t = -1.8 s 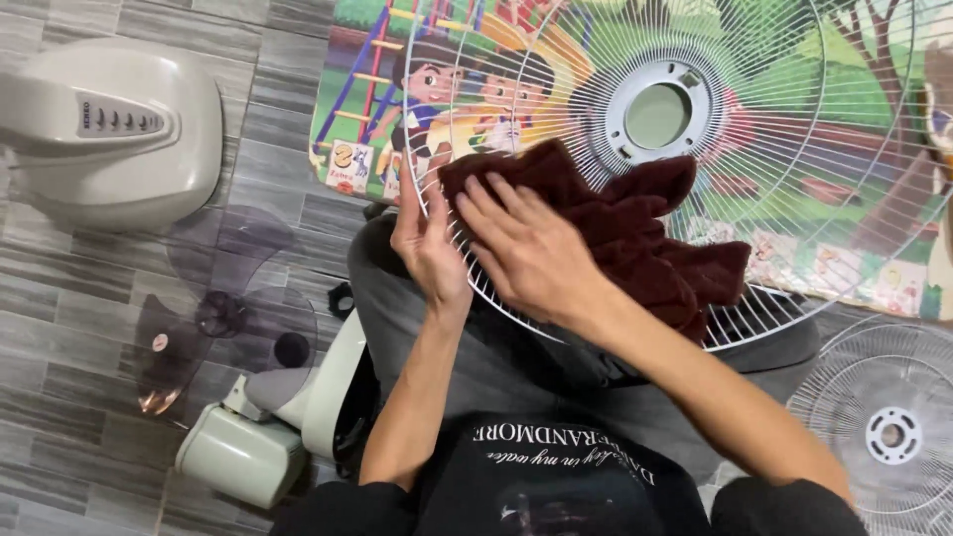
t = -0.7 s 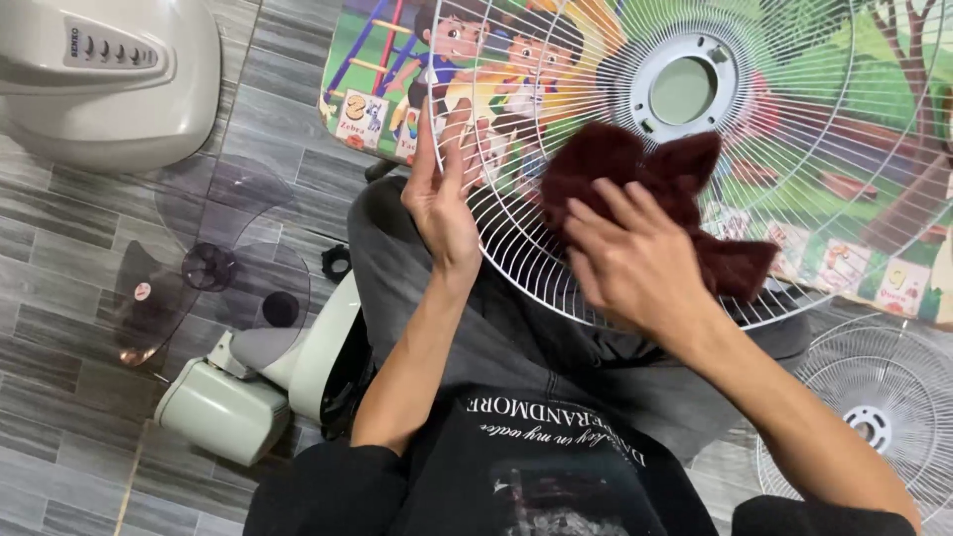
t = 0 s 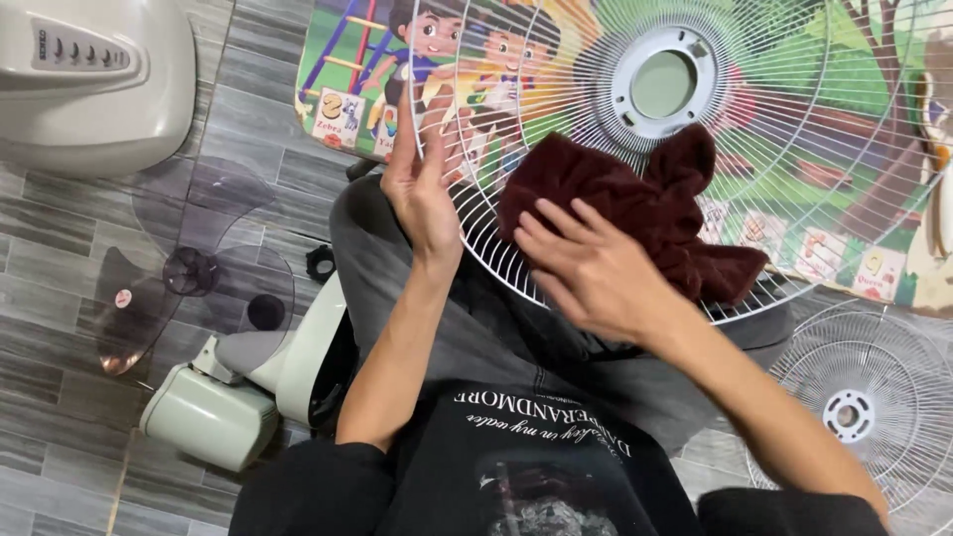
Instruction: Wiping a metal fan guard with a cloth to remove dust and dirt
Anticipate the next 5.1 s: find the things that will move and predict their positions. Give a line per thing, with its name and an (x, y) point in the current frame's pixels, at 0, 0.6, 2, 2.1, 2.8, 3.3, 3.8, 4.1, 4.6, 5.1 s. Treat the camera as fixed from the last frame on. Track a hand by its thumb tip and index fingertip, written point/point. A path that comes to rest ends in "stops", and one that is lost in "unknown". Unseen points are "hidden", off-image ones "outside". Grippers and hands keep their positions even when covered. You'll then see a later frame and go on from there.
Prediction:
large white wire fan guard: (663, 85) (664, 82) (658, 90) (657, 90) (661, 102) (717, 97) (673, 91) (680, 100) (681, 90) (689, 96)
dark maroon cloth: (633, 208) (683, 191) (678, 221) (678, 219) (693, 149) (665, 171) (666, 168) (654, 169) (658, 167) (635, 152)
left hand: (436, 134)/(407, 87) (436, 135)/(403, 85) (430, 122)/(403, 76) (431, 123)/(404, 77) (456, 123)/(413, 65) (680, 194)/(712, 126) (680, 179)/(702, 167) (667, 273)/(714, 253) (670, 294)/(701, 281) (660, 264)/(682, 221)
right hand: (546, 272)/(526, 225) (604, 239)/(612, 206) (598, 309)/(579, 272) (604, 309)/(584, 273) (799, 92)/(759, 115) (720, 215)/(730, 166) (756, 267)/(829, 216) (752, 276)/(827, 224) (746, 273)/(817, 237) (737, 277)/(820, 235)

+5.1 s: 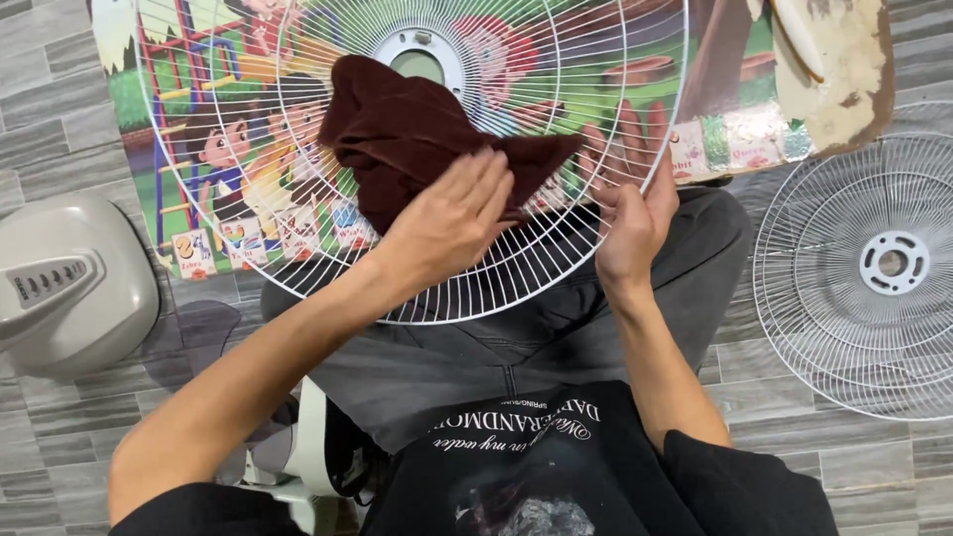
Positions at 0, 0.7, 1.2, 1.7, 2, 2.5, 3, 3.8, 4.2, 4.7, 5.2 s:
large white wire fan guard: (417, 73) (422, 63) (422, 60) (416, 60) (413, 73) (403, 72) (395, 81) (388, 83) (380, 89) (379, 95) (386, 87)
dark maroon cloth: (420, 144) (463, 138) (473, 138) (468, 140) (427, 122) (448, 132) (432, 121) (453, 115) (400, 129) (445, 103) (449, 90)
left hand: (520, 225)/(516, 173) (563, 204)/(594, 154) (588, 194)/(616, 141) (591, 181)/(616, 133) (524, 154)/(544, 101) (571, 128)/(585, 68) (563, 102)/(564, 42) (603, 78)/(600, 17) (500, 42)/(491, 9) (586, 96)/(577, 14) (565, 73)/outside
right hand: (602, 196)/(660, 105) (605, 193)/(663, 113) (605, 189)/(662, 116) (602, 184)/(651, 117) (595, 181)/(646, 120) (597, 175)/(637, 120) (592, 186)/(635, 114) (592, 187)/(630, 120) (592, 186)/(629, 118) (590, 189)/(628, 120) (590, 211)/(642, 127)

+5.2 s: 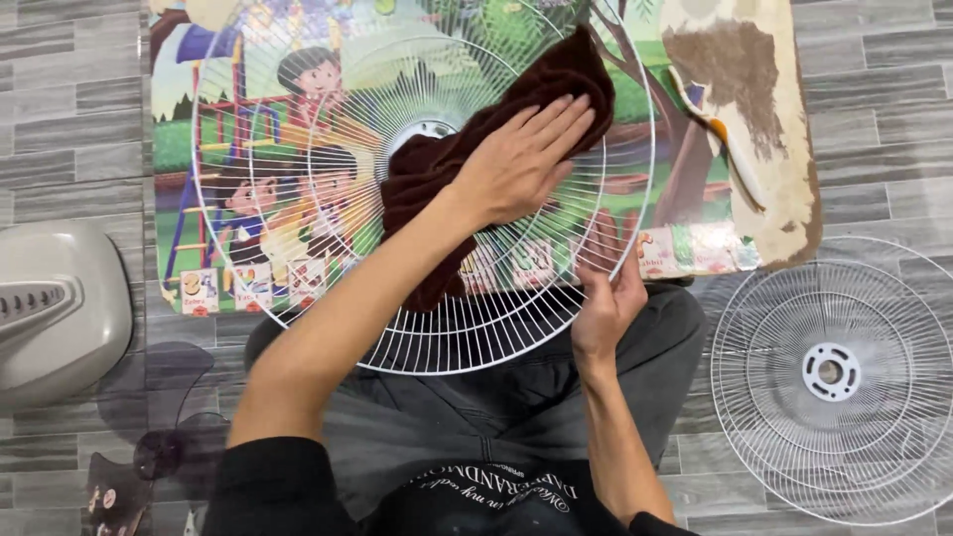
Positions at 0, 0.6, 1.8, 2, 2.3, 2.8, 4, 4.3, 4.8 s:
large white wire fan guard: (424, 158) (412, 161) (438, 155) (436, 159) (439, 159) (434, 153) (427, 159) (438, 161) (444, 155)
dark maroon cloth: (474, 167) (458, 171) (469, 164) (464, 166) (469, 164) (467, 150) (442, 155) (445, 168) (447, 170)
left hand: (569, 165)/(584, 109) (538, 153)/(550, 101) (511, 106)/(517, 54) (512, 99)/(511, 41) (511, 88)/(511, 34) (513, 67)/(494, 9) (439, 60)/(417, 15) (434, 91)/(419, 49) (413, 103)/(414, 96)
right hand: (583, 277)/(629, 213) (609, 185)/(639, 117) (622, 203)/(652, 120) (620, 209)/(649, 124) (622, 211)/(655, 130) (616, 206)/(636, 127) (612, 200)/(642, 120) (619, 200)/(650, 118) (623, 196)/(645, 113)

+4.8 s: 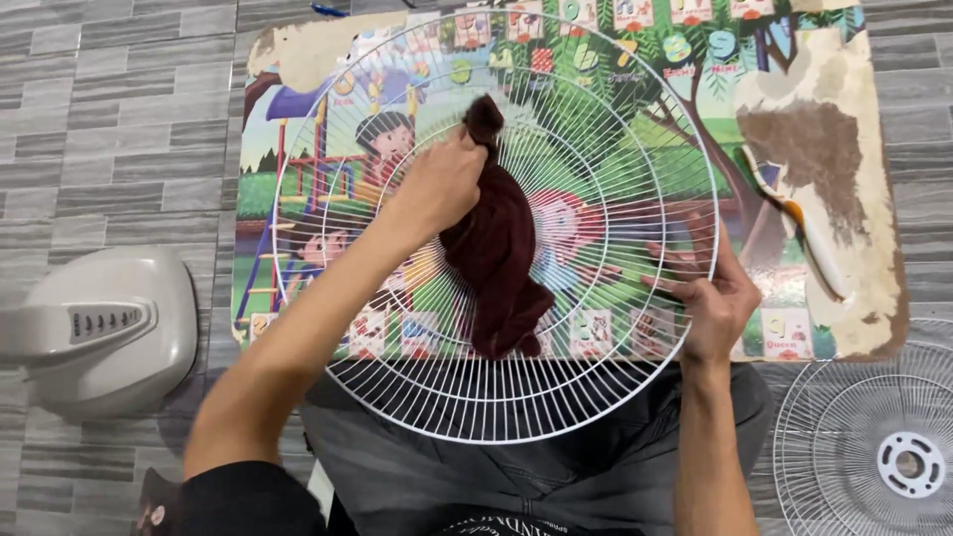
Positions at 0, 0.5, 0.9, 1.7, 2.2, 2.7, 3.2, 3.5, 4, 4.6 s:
dark maroon cloth: (491, 235) (440, 212) (458, 197) (463, 219) (453, 222) (433, 230) (439, 235) (439, 251) (442, 269) (449, 301)
left hand: (465, 168)/(467, 161) (371, 83)/(364, 61) (384, 63)/(408, 89) (468, 142)/(443, 108) (432, 157)/(418, 132) (409, 172)/(387, 137) (399, 179)/(379, 149) (389, 203)/(374, 184) (375, 256)/(358, 266) (435, 379)/(430, 340)
right hand: (679, 291)/(709, 210) (677, 293)/(703, 210) (678, 292)/(706, 206) (682, 291)/(704, 210) (680, 290)/(706, 204) (679, 288)/(702, 207) (682, 286)/(704, 204) (685, 285)/(705, 202) (688, 282)/(708, 194) (703, 270)/(716, 184)

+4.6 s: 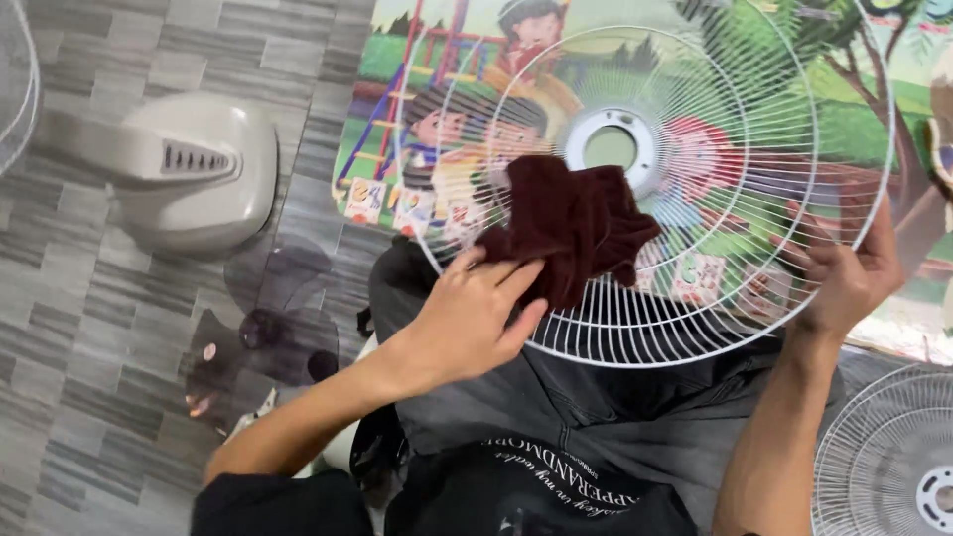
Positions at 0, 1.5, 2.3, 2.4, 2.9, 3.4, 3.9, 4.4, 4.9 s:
large white wire fan guard: (610, 152) (546, 137) (565, 134) (570, 138) (570, 138) (569, 140) (557, 139) (543, 150) (547, 141)
dark maroon cloth: (566, 226) (507, 196) (530, 218) (535, 222) (540, 232) (531, 198) (496, 148) (507, 121) (600, 41)
left hand: (532, 302)/(533, 262) (398, 212)/(400, 171) (411, 217)/(409, 170) (410, 217)/(411, 175) (403, 213)/(408, 184) (413, 222)/(412, 176) (410, 226)/(414, 179) (396, 226)/(400, 182) (400, 226)/(390, 178)
right hand: (821, 260)/(871, 172) (466, 280)/(471, 268) (511, 293)/(489, 270) (501, 290)/(496, 272) (511, 296)/(522, 297) (443, 184)/(447, 191) (463, 88)/(469, 90) (482, 16)/(504, 25) outside

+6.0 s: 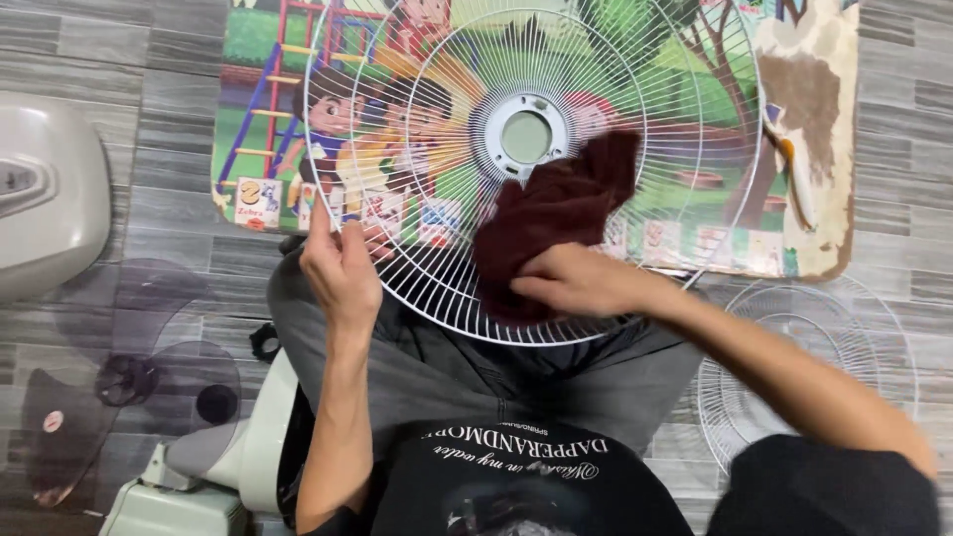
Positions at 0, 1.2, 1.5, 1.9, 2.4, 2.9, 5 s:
large white wire fan guard: (526, 136) (375, 42) (255, 27) (178, 26) (111, 0) outside (366, 69)
dark maroon cloth: (554, 220) (707, 195) (498, 151) (507, 113) (562, 66) (589, 21) hidden
left hand: (353, 225)/(325, 179) (280, 321)/(177, 235) (213, 364)/(69, 281) (152, 385)/outside (141, 385)/(4, 302) (153, 341)/(24, 263) (298, 352)/(178, 251)
right hand: (521, 289)/(539, 310) (677, 219)/(739, 178) (457, 197)/(505, 132) (523, 160)/(574, 93) (547, 103)/(572, 57) (595, 50)/(617, 2) unknown

